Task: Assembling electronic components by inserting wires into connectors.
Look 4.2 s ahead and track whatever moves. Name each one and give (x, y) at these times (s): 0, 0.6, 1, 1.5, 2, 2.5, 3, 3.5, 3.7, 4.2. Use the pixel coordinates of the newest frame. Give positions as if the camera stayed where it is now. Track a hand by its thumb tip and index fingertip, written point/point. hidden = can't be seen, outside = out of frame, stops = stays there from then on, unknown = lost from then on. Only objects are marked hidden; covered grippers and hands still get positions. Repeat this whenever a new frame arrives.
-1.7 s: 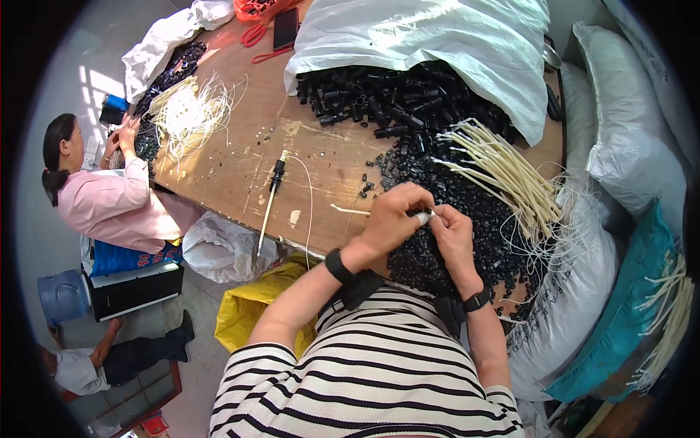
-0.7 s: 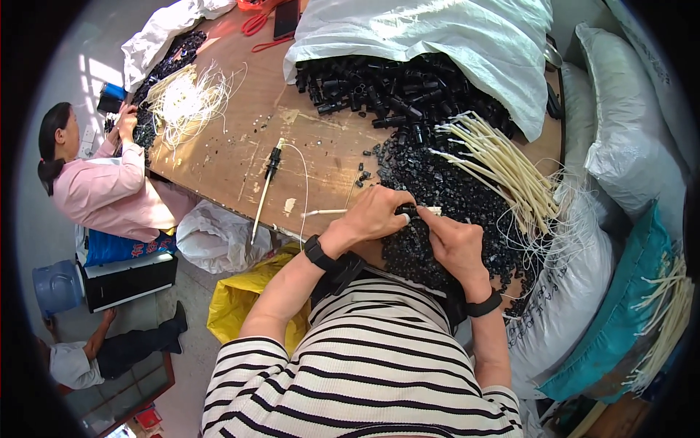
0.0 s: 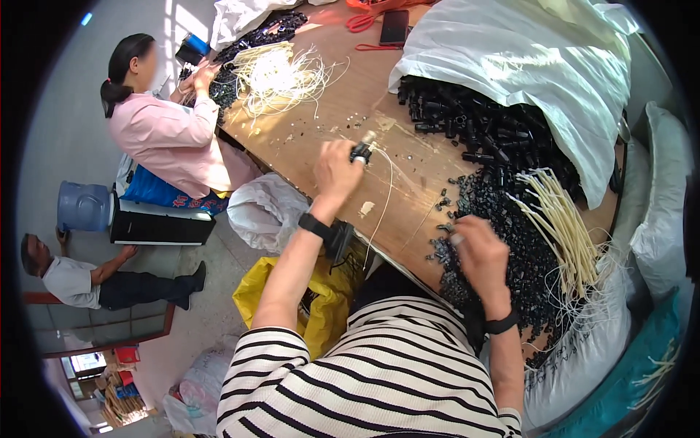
black plastic connector: hidden (437, 152) (458, 182) (461, 212) (462, 216) (463, 224) (461, 235) (459, 244) (473, 246) (470, 235)
cream stem with string: hidden hidden (534, 218) (487, 236) (480, 215) (480, 222) (440, 226) (450, 242) (448, 236) (430, 228)
left hand: (359, 159)/(357, 149) (430, 148)/(444, 142) (451, 187)/(464, 171) (450, 211)/(469, 208) (463, 228)/(475, 218) (457, 232)/(470, 220) (455, 241)/(473, 231) (462, 239)/(472, 234) (444, 181)/(457, 169) (478, 232)/(482, 227)
right hand: (458, 240)/(460, 229) (554, 255)/(558, 248) (545, 246)/(548, 240) (505, 263)/(502, 245) (535, 266)/(533, 269) (478, 248)/(479, 241) (475, 248)/(477, 238) (475, 249)/(472, 242) (486, 245)/(483, 241) (483, 238)/(479, 239)

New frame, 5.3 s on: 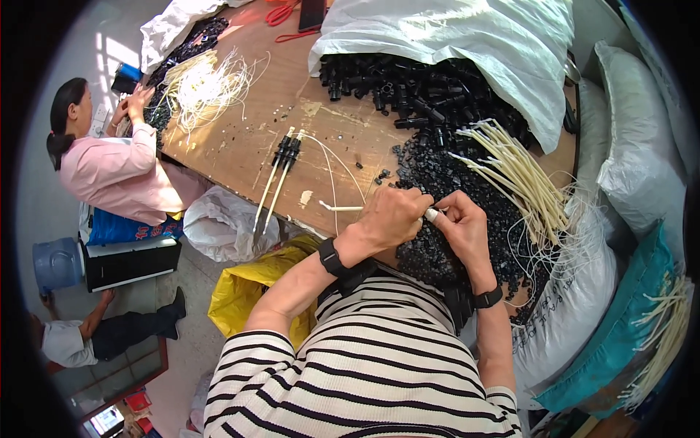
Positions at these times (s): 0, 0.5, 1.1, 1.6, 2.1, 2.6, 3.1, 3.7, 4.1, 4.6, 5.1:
black plastic connector: (416, 211) (364, 185) (304, 157) stops
cream stem with string: (364, 208) (291, 193) stops
black plastic connector: hidden hidden (399, 144) (390, 161) (388, 174) (403, 194) (409, 213) (423, 216) (415, 221) (408, 220) (400, 205)
cream stem with string: hidden hidden (489, 180) (440, 188) (403, 167) (375, 197) (374, 208) (385, 213) (376, 218) (377, 218) (359, 211)
left hand: (415, 215)/(426, 202) (344, 156)/(346, 137) (393, 153)/(397, 138) (388, 168)/(398, 154) (401, 184)/(404, 181) (392, 200)/(407, 184) (406, 214)/(423, 201) (324, 172)/(331, 151) (323, 169)/(333, 154) (358, 217)/(370, 195) (402, 207)/(408, 195)
right hand: (429, 215)/(434, 202) (425, 217)/(430, 203) (510, 201)/(514, 195) (469, 216)/(470, 208) (458, 223)/(461, 211) (435, 208)/(434, 201) (423, 217)/(422, 209) (436, 212)/(433, 212) (430, 217)/(428, 218) (418, 212)/(418, 215) (417, 209)/(415, 207)

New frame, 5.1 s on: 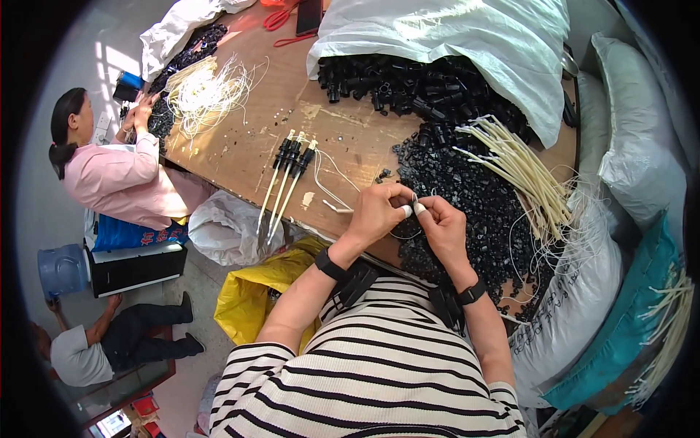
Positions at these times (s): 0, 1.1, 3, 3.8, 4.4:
black plastic connector: (402, 204) (295, 152) (264, 153) stops
cream stem with string: (361, 210) (269, 183) (259, 187) stops
black connector with cream stem and string: hidden hidden (411, 185) (408, 205) (417, 215)
left hand: (404, 206)/(410, 194) (296, 157)/(295, 149) (414, 200)/(417, 188) (401, 212)/(416, 196) (396, 171)/(406, 158)
right hand: (419, 207)/(417, 206) (419, 191)/(419, 186) (417, 218)/(420, 205) (424, 211)/(422, 202) (429, 209)/(425, 204)

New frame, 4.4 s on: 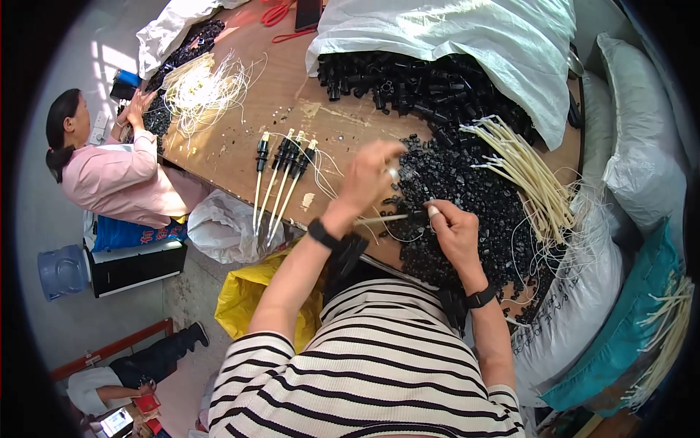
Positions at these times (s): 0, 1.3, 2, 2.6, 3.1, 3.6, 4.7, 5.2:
black connector with cream stem and string: (417, 217) (419, 210) (414, 201) (418, 206) (367, 187) (271, 151) (262, 154) (262, 154)
black plastic connector: hidden hidden hidden hidden hidden hidden (392, 151) (417, 194)
cream stem with string: hidden hidden hidden hidden hidden hidden (448, 173) (432, 203)
left hand: (395, 172)/(406, 159) (424, 201)/(434, 194) (416, 198)/(423, 189) (418, 213)/(430, 198) (364, 186)/(369, 173) (268, 158)/(268, 137) (387, 159)/(396, 144) (408, 188)/(423, 185)
right hand: (429, 212)/(425, 206) (433, 202)/(433, 206) (433, 203)/(433, 198) (447, 214)/(441, 198) (420, 198)/(421, 179) (410, 215)/(410, 203) (464, 195)/(464, 181) (442, 217)/(440, 199)

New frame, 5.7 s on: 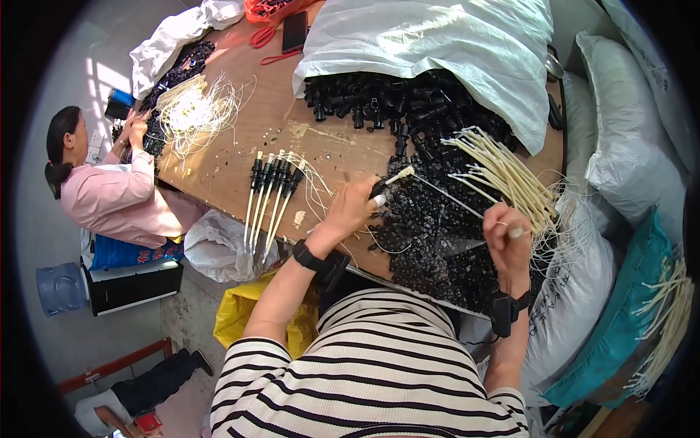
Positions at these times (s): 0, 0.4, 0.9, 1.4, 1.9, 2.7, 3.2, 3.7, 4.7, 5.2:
black plastic connector: (378, 188) (395, 203) (404, 216) (401, 223) (415, 225) (406, 212) (416, 217) (397, 220) (257, 173) (257, 173)
cream stem with string: (394, 178) (412, 190) (374, 218) (366, 229) (382, 229) (363, 219) (378, 226) (342, 232) (250, 205) (250, 205)
black plastic connector: hidden hidden hidden hidden hidden hidden hidden hidden (392, 159) (404, 185)
cream stem with string: hidden hidden hidden hidden hidden hidden hidden hidden (483, 188) (417, 216)
left hand: (391, 202)/(394, 189) (394, 211)/(403, 197) (392, 221)/(405, 206) (400, 221)/(403, 215) (368, 176)/(376, 168) (410, 212)/(414, 204) (412, 226)/(423, 210) (398, 223)/(402, 213) (384, 155)/(394, 146) (389, 187)/(403, 173)
right hand: (479, 231)/(480, 230) (420, 225)/(421, 215) (419, 219)/(419, 215) (413, 225)/(414, 218) (429, 219)/(426, 218) (422, 213)/(420, 214) (441, 218)/(434, 202) (413, 224)/(417, 211) (499, 204)/(501, 194) (439, 225)/(439, 216)

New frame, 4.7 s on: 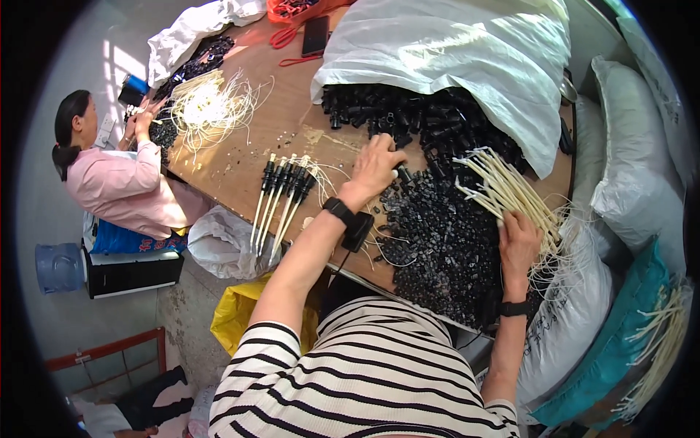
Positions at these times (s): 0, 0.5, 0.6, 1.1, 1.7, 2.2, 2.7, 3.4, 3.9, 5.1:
black plastic connector: (401, 172) (412, 199) (404, 185) (403, 209) (405, 215) (406, 228) (406, 236) (412, 245) (412, 239) (408, 236)
cream stem with string: (489, 206) (422, 230) (432, 210) (439, 233) (421, 205) (379, 227) (372, 231) (381, 243) (366, 232) (367, 234)
left hand: (393, 167)/(403, 159) (397, 200)/(411, 187) (393, 198)/(408, 184) (401, 210)/(413, 205) (411, 226)/(416, 218) (392, 232)/(408, 216) (401, 234)/(409, 228) (374, 208)/(379, 198) (417, 241)/(430, 233) (406, 242)/(417, 225)
right hand: (503, 223)/(506, 213) (443, 241)/(443, 232) (450, 238)/(451, 229) (455, 242)/(466, 210) (415, 246)/(417, 232) (424, 235)/(422, 229) (418, 242)/(418, 234) (425, 239)/(424, 237) (424, 235)/(420, 232) (432, 246)/(425, 232)

